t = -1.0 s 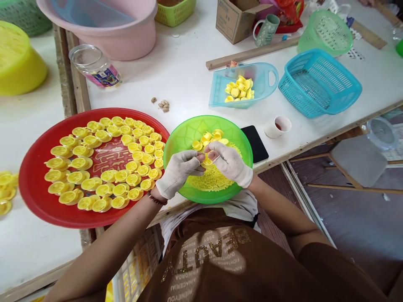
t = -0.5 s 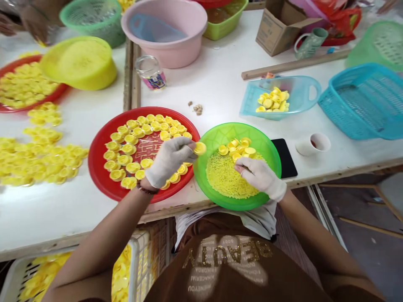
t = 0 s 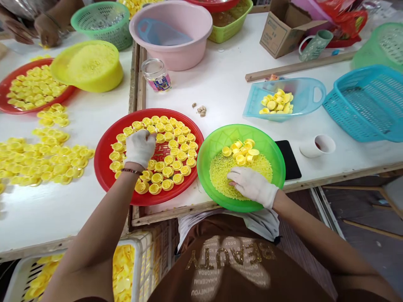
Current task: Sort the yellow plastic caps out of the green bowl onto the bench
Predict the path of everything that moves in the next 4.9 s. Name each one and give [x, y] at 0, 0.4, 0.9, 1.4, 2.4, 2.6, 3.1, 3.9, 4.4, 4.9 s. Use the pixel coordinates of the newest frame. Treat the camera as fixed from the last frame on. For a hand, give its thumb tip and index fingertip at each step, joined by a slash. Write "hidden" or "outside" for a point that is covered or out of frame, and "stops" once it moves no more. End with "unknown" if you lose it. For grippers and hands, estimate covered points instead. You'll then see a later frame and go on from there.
yellow plastic cap: [151, 130] [156, 133] [162, 137] stops
yellow plastic cap: hidden [229, 150] [238, 159] [241, 164] [216, 161] [205, 157] [182, 149] [150, 138] stops
yellow plastic cap: hidden hidden hidden hidden hidden hidden hidden [237, 156] [233, 163] [247, 169]
thin wooden stick: [256, 163] [260, 157] [265, 148] [270, 147] [249, 170] [248, 174] [249, 167] [252, 154] [247, 164] [266, 152]
left hand: [159, 134]/[156, 139] [223, 145]/[227, 147] [244, 161]/[234, 161] [245, 163]/[237, 166] [211, 156]/[208, 163] [156, 142]/[156, 147] [183, 132]/[183, 135] [230, 161]/[229, 166] [235, 161]/[229, 159] [247, 169]/[241, 165]
right hand: [229, 183]/[229, 183] [222, 180]/[229, 186] [268, 134]/[257, 148] [276, 132]/[262, 148] [240, 170]/[240, 173] [239, 172]/[236, 173] [222, 190]/[224, 187] [245, 150]/[243, 154] [239, 160]/[239, 162] [265, 138]/[257, 143]

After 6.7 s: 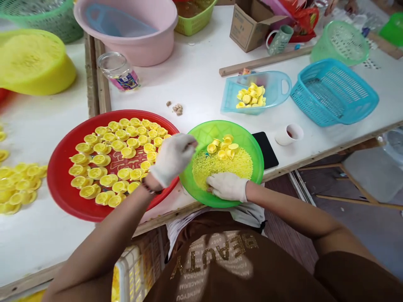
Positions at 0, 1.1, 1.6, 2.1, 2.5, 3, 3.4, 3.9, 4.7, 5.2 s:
yellow plastic cap: hidden [223, 164] [218, 167] [192, 157] hidden hidden hidden hidden hidden hidden
yellow plastic cap: hidden hidden hidden hidden hidden hidden hidden [223, 164] [199, 159] hidden
thin wooden stick: hidden [245, 142] [232, 167] [234, 171] [227, 174] [233, 165] [238, 155] [246, 140] [235, 171] hidden
left hand: [192, 144]/[194, 147] [225, 160]/[219, 163] [221, 162]/[214, 165] [188, 152]/[186, 156] [132, 152]/[132, 155] [152, 141]/[151, 142] [217, 145]/[220, 145] [228, 160]/[222, 162] [196, 155]/[193, 156] [127, 159]/[128, 163]
right hand: [207, 188]/[210, 186] [244, 127]/[239, 143] [224, 163]/[222, 164] [226, 170]/[221, 169] [219, 175]/[214, 173] [206, 189]/[207, 184] [210, 166]/[217, 173] [245, 125]/[237, 142] [226, 169]/[227, 174] [216, 177]/[214, 180]

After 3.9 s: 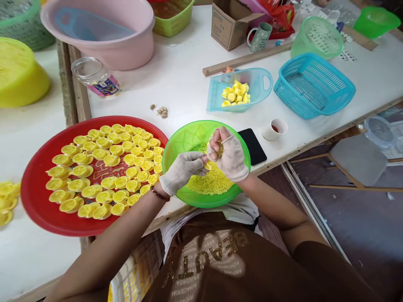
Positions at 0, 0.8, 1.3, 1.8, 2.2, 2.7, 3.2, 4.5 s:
yellow plastic cap: [208, 164] [182, 162] hidden hidden hidden hidden hidden hidden
yellow plastic cap: hidden hidden hidden hidden [209, 154] [210, 165] [188, 165] hidden
thin wooden stick: [227, 139] [221, 171] hidden hidden hidden [228, 142] [220, 170] hidden
left hand: [212, 161]/[208, 163] [178, 158]/[176, 160] [110, 169]/[112, 172] [195, 150]/[197, 154] [209, 155]/[202, 156] [213, 162]/[205, 164] [183, 162]/[184, 165] [209, 150]/[210, 151]
right hand: [223, 125]/[218, 142] [213, 170]/[214, 174] [204, 179]/[203, 182] [193, 188]/[204, 188] [227, 132]/[224, 148] [229, 125]/[221, 142] [209, 169]/[212, 174] [194, 179]/[203, 183]

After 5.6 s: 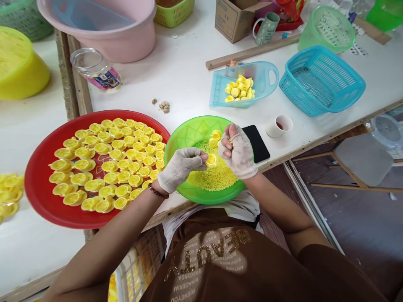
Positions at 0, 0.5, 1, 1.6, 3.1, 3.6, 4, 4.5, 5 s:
yellow plastic cap: hidden hidden hidden [220, 144] [196, 152] [212, 161] [206, 155] [205, 157] [169, 162]
thin wooden stick: [234, 138] [224, 150] [217, 160] hidden [222, 148] [227, 137] [223, 159] [224, 153] hidden
left hand: [210, 159]/[205, 159] [207, 162]/[204, 164] [78, 155]/[85, 159] [121, 139]/[123, 139] [201, 158]/[200, 148] [214, 168]/[214, 156] [209, 163]/[207, 150] [206, 162]/[207, 153] [165, 170]/[163, 160]

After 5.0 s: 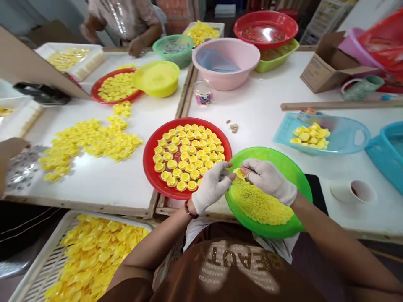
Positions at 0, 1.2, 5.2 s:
red round tray: [187, 158] [187, 161] [148, 79]
translucent blue scoop tray: [321, 134] [321, 134] [332, 120]
pile of yellow caps: [310, 136] [310, 136] [320, 125]
yellow plastic cap: [240, 174] [178, 152] hidden
left hand: [234, 178]/[232, 169] [149, 163]/[155, 167] [197, 188]/[200, 179]
right hand: [243, 172]/[244, 178] [182, 149]/[182, 151] [371, 137]/[374, 136]

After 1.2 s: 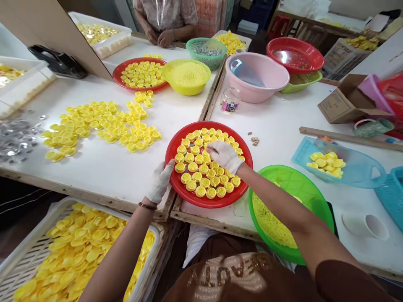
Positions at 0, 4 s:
red round tray: [209, 164] [186, 73]
translucent blue scoop tray: [338, 163] [356, 151]
pile of yellow caps: [327, 164] [341, 153]
left hand: [175, 160]/[177, 164] [236, 196]/[231, 186]
right hand: [209, 150]/[208, 153] [395, 175]/[399, 175]

